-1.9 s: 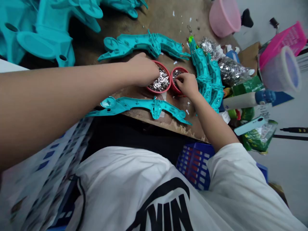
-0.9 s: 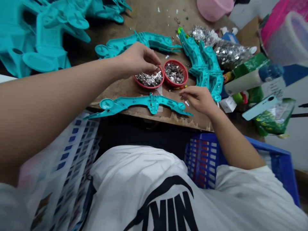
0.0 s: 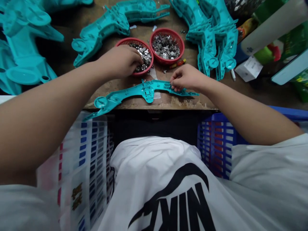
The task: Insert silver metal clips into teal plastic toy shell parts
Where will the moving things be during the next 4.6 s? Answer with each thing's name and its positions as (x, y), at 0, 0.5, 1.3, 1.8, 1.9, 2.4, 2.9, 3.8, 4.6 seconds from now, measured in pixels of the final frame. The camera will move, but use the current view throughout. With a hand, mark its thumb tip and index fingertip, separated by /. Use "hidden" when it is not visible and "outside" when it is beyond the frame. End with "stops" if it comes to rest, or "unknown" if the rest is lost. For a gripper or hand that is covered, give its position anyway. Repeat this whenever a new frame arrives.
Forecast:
left hand: (145, 70)/(147, 67) (145, 64)/(143, 59) (145, 57)/(143, 52) (139, 66)/(143, 63) (139, 67)/(144, 64) (132, 60)/(134, 60) (137, 62)/(131, 65) (142, 66)/(134, 69) (171, 63)/(165, 66)
right hand: (165, 85)/(170, 84) (166, 85)/(165, 85) (164, 82)/(165, 83) (165, 84)/(163, 84) (165, 84)/(163, 84) (166, 84)/(164, 83) (167, 84)/(164, 83) (166, 85)/(163, 83) (157, 63)/(155, 58)

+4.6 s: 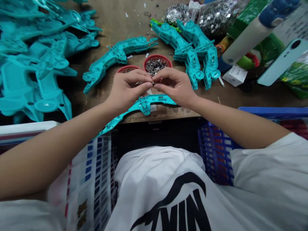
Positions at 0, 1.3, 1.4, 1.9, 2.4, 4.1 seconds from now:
small silver metal clip: (153, 83) (161, 102) (159, 103) (160, 108) (159, 108) (154, 101)
left hand: (156, 84)/(154, 85) (153, 110)/(157, 113) (153, 111)/(157, 115) (153, 110)/(156, 112) (153, 110)/(156, 112) (153, 103)/(155, 97)
right hand: (147, 84)/(147, 79) (162, 104)/(161, 105) (160, 105)/(159, 106) (160, 109)/(157, 112) (160, 109)/(157, 112) (173, 86)/(173, 85)

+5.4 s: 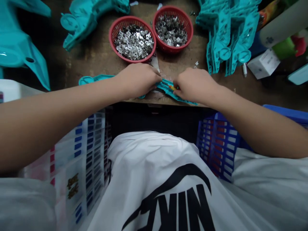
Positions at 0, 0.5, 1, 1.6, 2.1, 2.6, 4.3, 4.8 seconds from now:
small red and yellow screwdriver: (173, 88) (177, 65) (172, 73) (174, 72) (182, 64) (191, 50) stops
right hand: (174, 90)/(174, 88) (173, 75)/(171, 67) (168, 82)/(164, 75) (167, 79)/(167, 74) (176, 74)/(175, 65) (165, 100)/(164, 88) (197, 47)/(192, 20) (196, 33)/(189, 26)

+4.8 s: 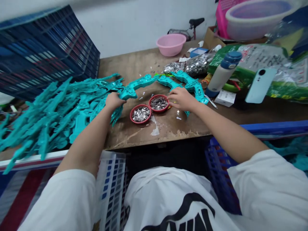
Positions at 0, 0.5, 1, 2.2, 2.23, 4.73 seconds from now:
stack of teal plastic toy shells: (129, 91) (153, 114) (163, 126) (197, 61) (199, 61) (136, 90)
left hand: (126, 103)/(122, 101) (138, 128)/(136, 123) (147, 137)/(148, 130) (134, 149)/(136, 146) (134, 149)/(136, 146) (96, 108)/(90, 103)
right hand: (168, 102)/(165, 100) (159, 129)/(141, 118) (164, 133)/(153, 135) (209, 97)/(194, 78) (214, 94)/(200, 74) (168, 148)/(162, 146)

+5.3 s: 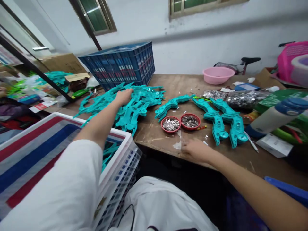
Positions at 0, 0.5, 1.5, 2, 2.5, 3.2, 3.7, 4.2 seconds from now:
teal plastic toy shell: hidden (179, 148) (175, 141) (176, 139) (179, 142) stops
left hand: (131, 98)/(133, 92) (167, 144)/(179, 144) (174, 187)/(171, 193) (178, 152)/(182, 158) (174, 155)/(184, 150) (174, 154)/(184, 150) (174, 154)/(185, 150) (180, 139)/(184, 137)
right hand: (185, 152)/(181, 152) (200, 118)/(198, 116) (194, 126)/(194, 128) (194, 136)/(190, 139) (193, 142)/(192, 145) (193, 142)/(193, 145) (192, 141)/(191, 144) (193, 141)/(190, 142)

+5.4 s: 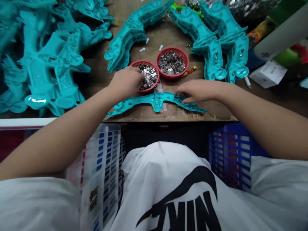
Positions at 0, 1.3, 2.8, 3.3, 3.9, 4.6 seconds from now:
small red and yellow screwdriver: (189, 72) (189, 72) (189, 72) (189, 72) (185, 78) (180, 86)
teal plastic toy shell: (157, 101) (158, 101) (159, 101) (158, 101) (152, 105) (150, 103)
left hand: (143, 83)/(146, 83) (143, 82)/(146, 83) (164, 110)/(169, 110) (163, 111)/(167, 111) (161, 105)/(163, 105) (160, 99)/(159, 98)
right hand: (182, 102)/(175, 99) (180, 103)/(174, 98) (172, 96)/(170, 98) (172, 97)/(170, 99) (181, 81)/(182, 80) (176, 91)/(176, 89)

